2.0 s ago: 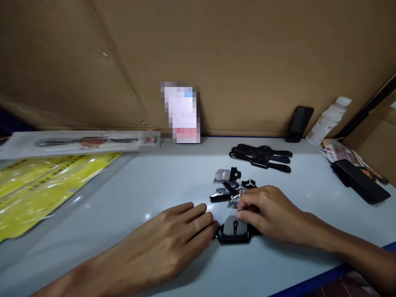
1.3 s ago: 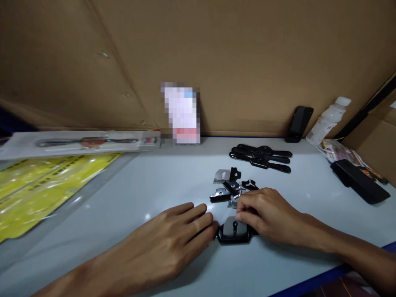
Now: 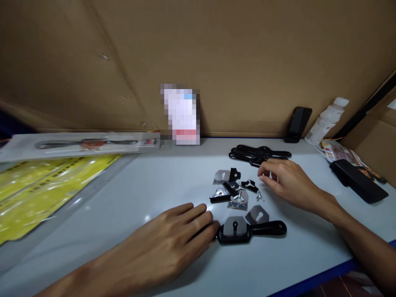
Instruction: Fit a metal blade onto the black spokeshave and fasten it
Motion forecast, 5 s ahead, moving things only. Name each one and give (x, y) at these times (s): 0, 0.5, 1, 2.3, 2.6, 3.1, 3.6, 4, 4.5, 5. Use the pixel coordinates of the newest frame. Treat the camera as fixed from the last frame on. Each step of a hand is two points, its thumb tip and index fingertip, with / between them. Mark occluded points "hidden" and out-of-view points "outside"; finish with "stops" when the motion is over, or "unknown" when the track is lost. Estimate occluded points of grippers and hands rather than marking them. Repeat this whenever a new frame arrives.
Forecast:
black blade clamp cap: (249, 186) (249, 186) (254, 184) (235, 231) (235, 231) (235, 231) (235, 231) (236, 232) stops
silver wing screw: (260, 196) (260, 196) (260, 196) (260, 196) (262, 203) (238, 224) (236, 223) (237, 222) (236, 226) (235, 229)
silver wing screw: (249, 183) (249, 183) (249, 178) (247, 172) stops
left hand: (211, 232)/(216, 232) (211, 234)/(215, 232) (210, 233)/(215, 231) (210, 232)/(216, 231) (210, 233)/(214, 233) (209, 232)/(217, 232) (206, 228)/(218, 229) (203, 227)/(221, 228) (206, 232)/(221, 227) (209, 236)/(223, 228)
right hand: (266, 176)/(260, 180) (261, 182)/(255, 182) (252, 182)/(253, 184) (267, 184)/(265, 190) (267, 203)/(263, 205) (232, 231)/(231, 233) (233, 223)/(232, 227) (236, 213)/(240, 224) (236, 219)/(238, 222) (241, 228)/(230, 235)

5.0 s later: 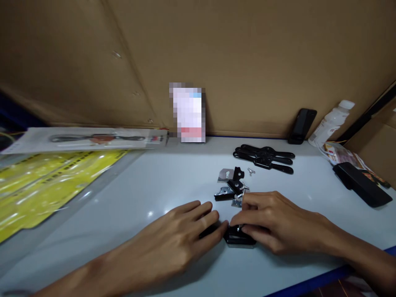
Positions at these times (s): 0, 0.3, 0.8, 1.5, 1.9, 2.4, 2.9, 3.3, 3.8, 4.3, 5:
right hand: (244, 227)/(233, 233) (242, 232)/(242, 241) (236, 230)/(243, 238) (236, 234)/(238, 228) (237, 226)/(235, 228) (234, 222)/(245, 233) (238, 230)/(248, 232) (236, 223)/(249, 237) (235, 216)/(240, 228) (229, 235)/(240, 244) (236, 212)/(256, 230)

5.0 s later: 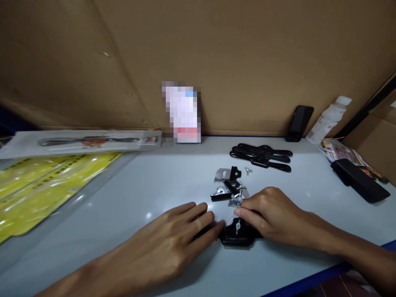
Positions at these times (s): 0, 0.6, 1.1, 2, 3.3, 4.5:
left hand: (207, 232)/(222, 228) (204, 230)/(224, 226) (206, 230)/(222, 228) (208, 231)/(223, 229) (203, 232)/(218, 241) (215, 234)/(220, 237)
right hand: (233, 211)/(253, 229) (232, 214)/(249, 231) (231, 230)/(255, 244) (232, 229)/(241, 225) (248, 202)/(250, 205) (247, 223)/(245, 222)

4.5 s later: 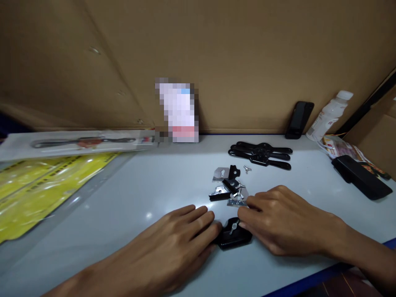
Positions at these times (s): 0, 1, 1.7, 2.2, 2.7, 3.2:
left hand: (213, 235)/(219, 237) (215, 233)/(210, 239) (213, 237)/(211, 240) (215, 234)/(210, 244) (212, 233)/(212, 247) (213, 239)/(211, 253)
right hand: (247, 223)/(245, 221) (260, 223)/(253, 230) (261, 222)/(251, 230) (235, 238)/(239, 230) (233, 226)/(236, 228) (232, 227)/(233, 228)

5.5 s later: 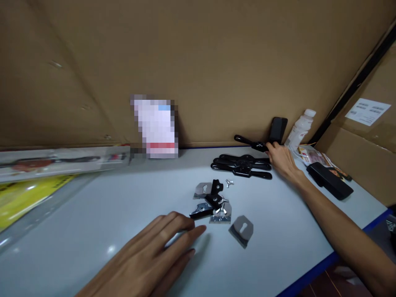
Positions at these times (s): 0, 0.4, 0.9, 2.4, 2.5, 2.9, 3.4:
black spokeshave body: (259, 147) (247, 157) (247, 157) (247, 157) (247, 157) (247, 157) hidden
black blade clamp cap: (259, 146) (253, 152) hidden hidden hidden hidden hidden
black spokeshave body: (243, 170) (243, 170) (245, 172) (226, 245) (229, 246) (231, 247) (232, 245)
slotted metal blade: (242, 230) (242, 230) (242, 230) hidden (241, 217) (234, 208) (234, 208)
right hand: (267, 152)/(265, 150) (262, 160)/(260, 159) (255, 170)/(257, 172) unknown

